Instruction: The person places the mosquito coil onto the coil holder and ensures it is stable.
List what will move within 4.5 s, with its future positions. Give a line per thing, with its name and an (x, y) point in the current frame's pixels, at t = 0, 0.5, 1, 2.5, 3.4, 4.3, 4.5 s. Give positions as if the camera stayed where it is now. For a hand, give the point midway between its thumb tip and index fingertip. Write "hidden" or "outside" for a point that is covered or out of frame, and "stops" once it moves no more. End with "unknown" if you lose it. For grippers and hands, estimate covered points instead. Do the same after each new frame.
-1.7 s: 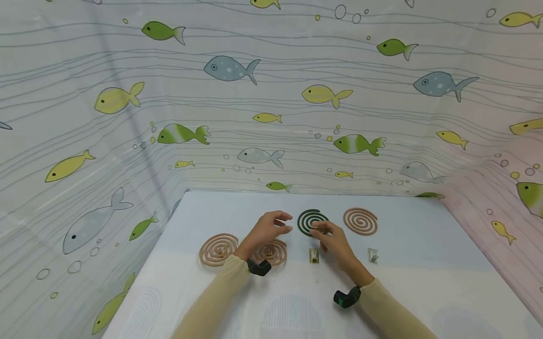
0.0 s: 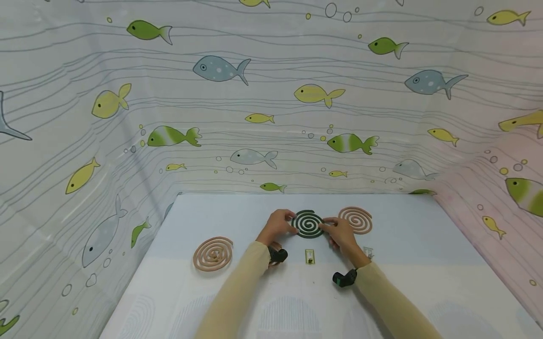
right hand: (317, 223) (317, 223) (316, 225) (313, 221) (311, 224) (310, 233) (310, 235)

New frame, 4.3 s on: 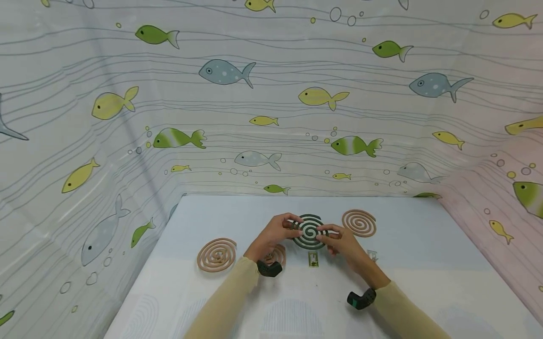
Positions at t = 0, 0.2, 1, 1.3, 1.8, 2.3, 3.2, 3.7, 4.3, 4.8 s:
dark green mosquito coil: (310, 232) (310, 233) (312, 242) (313, 245) (314, 251) (314, 255) stops
left hand: (298, 228) (298, 231) (302, 242) (303, 248) (304, 254) (305, 258) (305, 261) (305, 262) (306, 261) (306, 256)
right hand: (313, 235) (313, 237) (315, 244) (316, 248) (317, 254) (317, 258) stops

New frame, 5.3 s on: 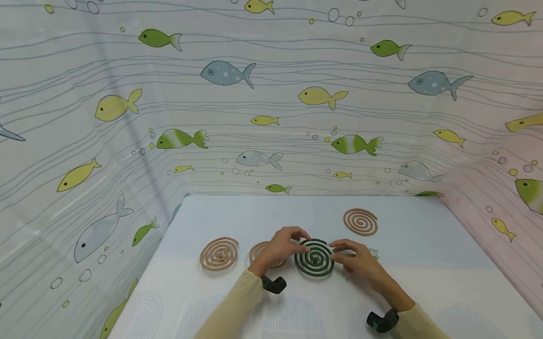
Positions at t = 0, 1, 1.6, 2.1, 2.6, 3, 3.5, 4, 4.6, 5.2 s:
left hand: (305, 246) (336, 228) (355, 222) (351, 221) (352, 220) (351, 220) (350, 221) (349, 220) (350, 220) (354, 219)
right hand: (326, 252) (350, 236) (368, 227) (373, 225) stops

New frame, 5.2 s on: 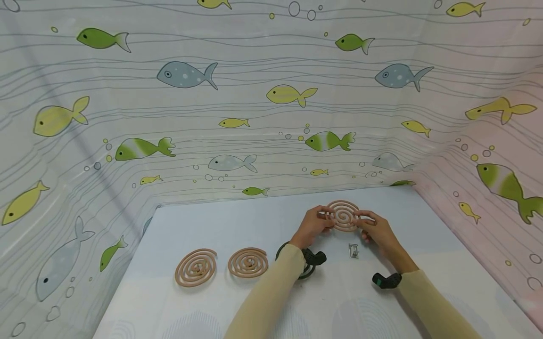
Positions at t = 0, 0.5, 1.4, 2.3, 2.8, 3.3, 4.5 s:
tan mosquito coil: (344, 216) (345, 217) (347, 224) (349, 233) (353, 238) (354, 241) (354, 249)
left hand: (332, 217) (334, 219) (338, 225) (340, 236) (344, 241) (344, 245) (344, 251)
right hand: (350, 217) (351, 220) (354, 225) (355, 235) (359, 239) (359, 241) (359, 250)

